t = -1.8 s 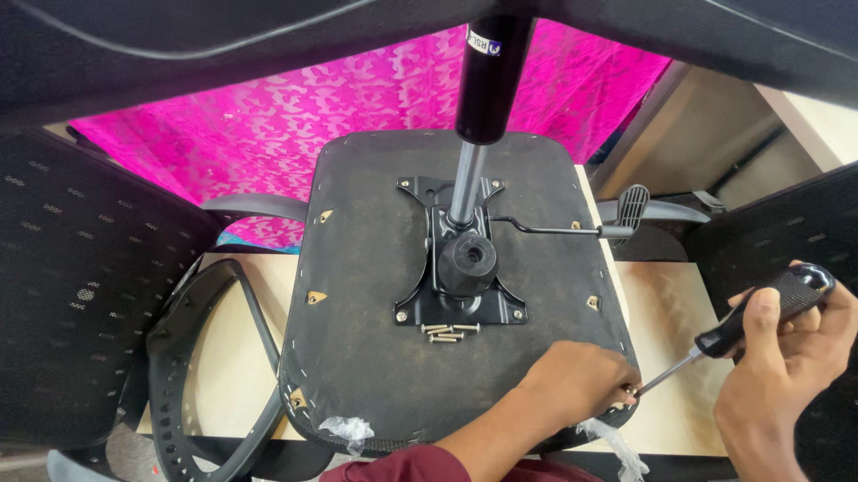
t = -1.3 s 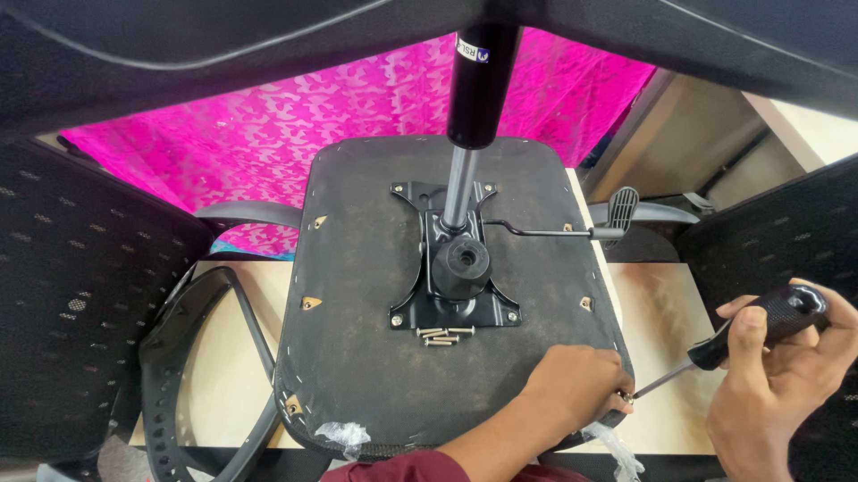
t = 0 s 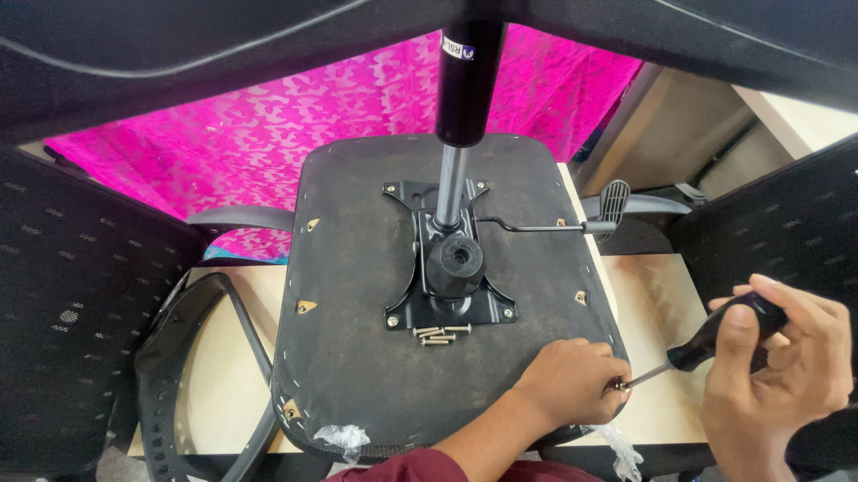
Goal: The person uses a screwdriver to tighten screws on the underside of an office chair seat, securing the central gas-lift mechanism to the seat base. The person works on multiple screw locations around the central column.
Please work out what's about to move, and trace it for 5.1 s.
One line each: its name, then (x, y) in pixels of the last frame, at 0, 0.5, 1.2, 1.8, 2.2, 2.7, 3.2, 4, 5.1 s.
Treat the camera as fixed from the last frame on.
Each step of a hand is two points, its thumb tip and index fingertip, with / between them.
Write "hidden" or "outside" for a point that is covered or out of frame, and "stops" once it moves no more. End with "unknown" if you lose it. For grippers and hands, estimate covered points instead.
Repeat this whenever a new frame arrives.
black-handled screwdriver: (706, 344) (707, 359) (708, 358) (705, 361) (704, 358) (711, 359) (708, 355) (701, 360) (710, 355)
right hand: (740, 303)/(754, 284) (733, 312)/(755, 310) (742, 308)/(752, 295) (726, 307)/(755, 300) (724, 308)/(753, 292) (746, 312)/(763, 297) (750, 316)/(765, 296) (738, 311)/(751, 293) (743, 308)/(760, 281)

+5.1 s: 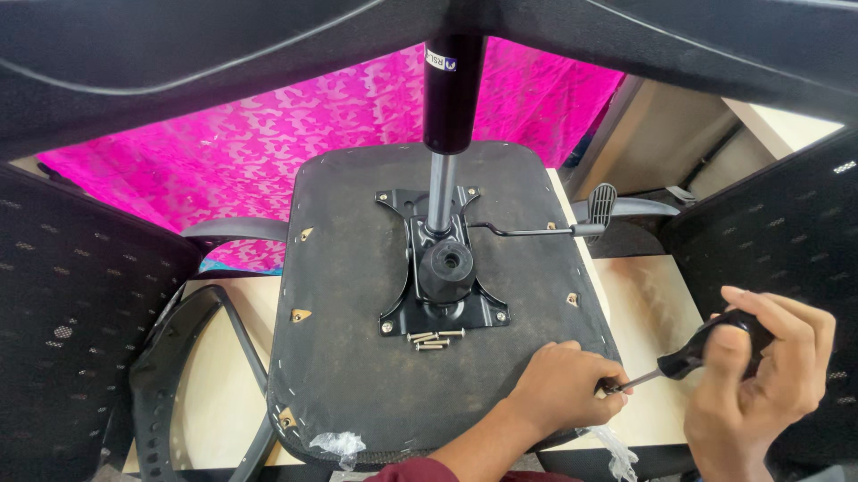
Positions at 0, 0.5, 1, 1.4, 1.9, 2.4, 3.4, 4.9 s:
black-handled screwdriver: (694, 356) (694, 351) (688, 363) (691, 350) (686, 353) (694, 343) (682, 349) (687, 333)
left hand: (620, 398)/(624, 396) (619, 399)/(623, 395) (660, 406)/(637, 343) (694, 382)/(688, 326) (703, 375)/(677, 335) (698, 373)/(680, 342) (684, 381)/(664, 337) (693, 365)/(664, 339)
right hand: (725, 310)/(741, 283) (743, 324)/(740, 288) (703, 319)/(737, 305) (725, 312)/(736, 291) (713, 317)/(734, 301) (740, 313)/(735, 282) (702, 317)/(723, 297) (719, 306)/(717, 281)

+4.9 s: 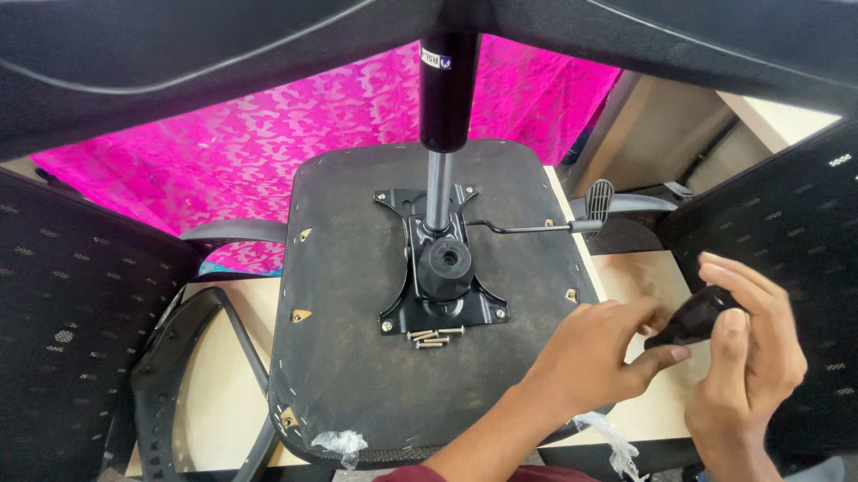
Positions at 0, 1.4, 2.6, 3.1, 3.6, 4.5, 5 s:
left hand: (692, 359)/(662, 333) (679, 362)/(677, 327) (689, 367)/(657, 326) (690, 362)/(662, 330) (678, 364)/(671, 288) (687, 358)/(668, 325) (685, 368)/(668, 286)
right hand: (716, 299)/(714, 274) (724, 303)/(713, 270) (705, 299)/(717, 272) stops

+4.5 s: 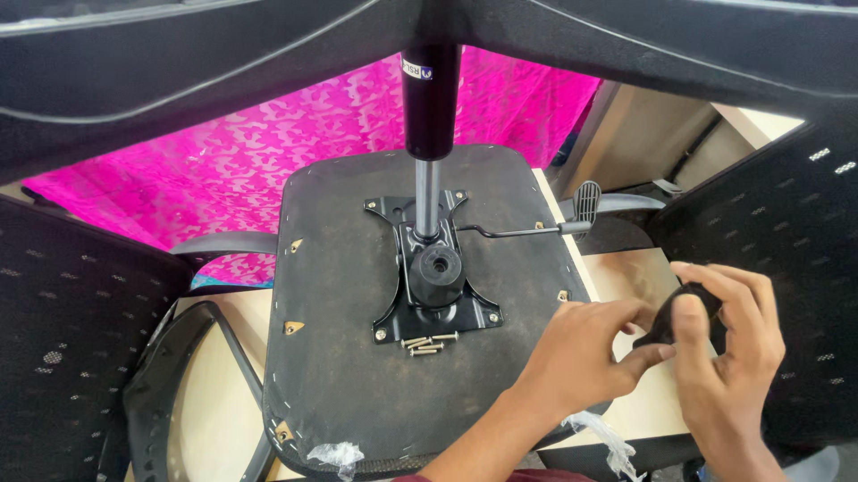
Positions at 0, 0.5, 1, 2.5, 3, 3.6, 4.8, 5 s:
black-handled screwdriver: (665, 325) (659, 327) (660, 323) (660, 324) (655, 334) (655, 330) (658, 332) (654, 339)
left hand: (673, 357)/(654, 324) (671, 367)/(652, 285) (672, 352)/(647, 319) (669, 363)/(649, 296) (671, 363)/(646, 330) (666, 374)/(651, 307) (678, 363)/(651, 333) (674, 371)/(649, 315)
right hand: (683, 292)/(686, 269) (686, 295)/(692, 265) (680, 300)/(683, 271) (703, 302)/(684, 265) (656, 300)/(674, 272) (682, 300)/(684, 271) (672, 306)/(676, 277) (665, 299)/(678, 272)

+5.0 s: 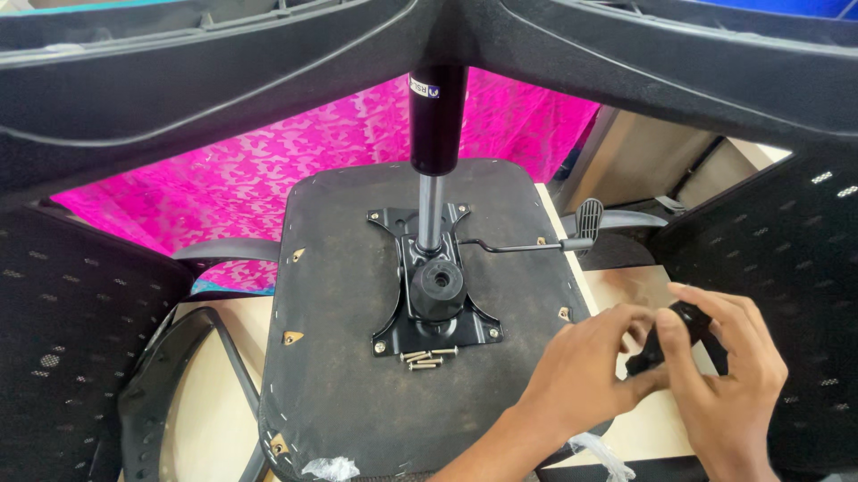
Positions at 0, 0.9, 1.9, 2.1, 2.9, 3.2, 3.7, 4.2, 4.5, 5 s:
black-handled screwdriver: (654, 349) (655, 337) (663, 338) (655, 344) (661, 353) (664, 342) (665, 338) (669, 346) (668, 352) (680, 362)
left hand: (674, 382)/(649, 325) (657, 371)/(654, 301) (675, 370)/(658, 344) (666, 373)/(640, 331) (671, 379)/(647, 344) (667, 372)/(647, 349) (668, 370)/(652, 345) (664, 380)/(659, 346) (662, 390)/(655, 344) (665, 394)/(666, 361)
right hand: (666, 310)/(680, 284) (691, 317)/(676, 286) (692, 308)/(678, 285) (668, 305)/(677, 283) (668, 311)/(684, 298) (687, 315)/(687, 293) (697, 325)/(696, 299) (691, 317)/(706, 305) (683, 315)/(697, 303) (679, 322)/(721, 333)

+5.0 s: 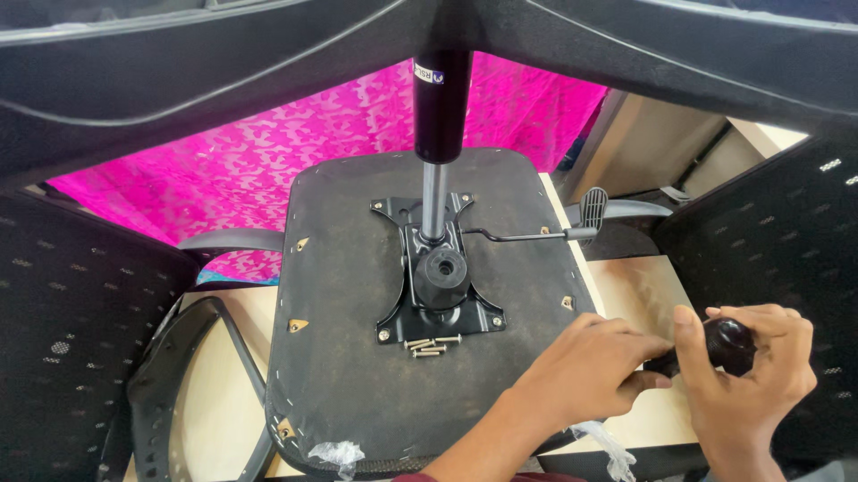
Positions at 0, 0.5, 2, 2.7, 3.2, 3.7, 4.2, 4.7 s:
black-handled screwdriver: (685, 356) (677, 360) (690, 293) (669, 284) (657, 280) (649, 272) (644, 273) (641, 255)
small dark screw: hidden (517, 340) (575, 299) (575, 297) (566, 297) stops
left hand: (670, 389)/(671, 355) (528, 352)/(524, 341) (579, 307)/(578, 299) (570, 301)/(580, 293) (574, 299)/(570, 292) stops
right hand: (685, 317)/(727, 328) (670, 308)/(692, 322) (698, 262)/(730, 277) (669, 249)/(705, 259) (654, 246)/(687, 255) (645, 235)/(680, 242) (639, 236)/(672, 244) (631, 203)/(679, 211)

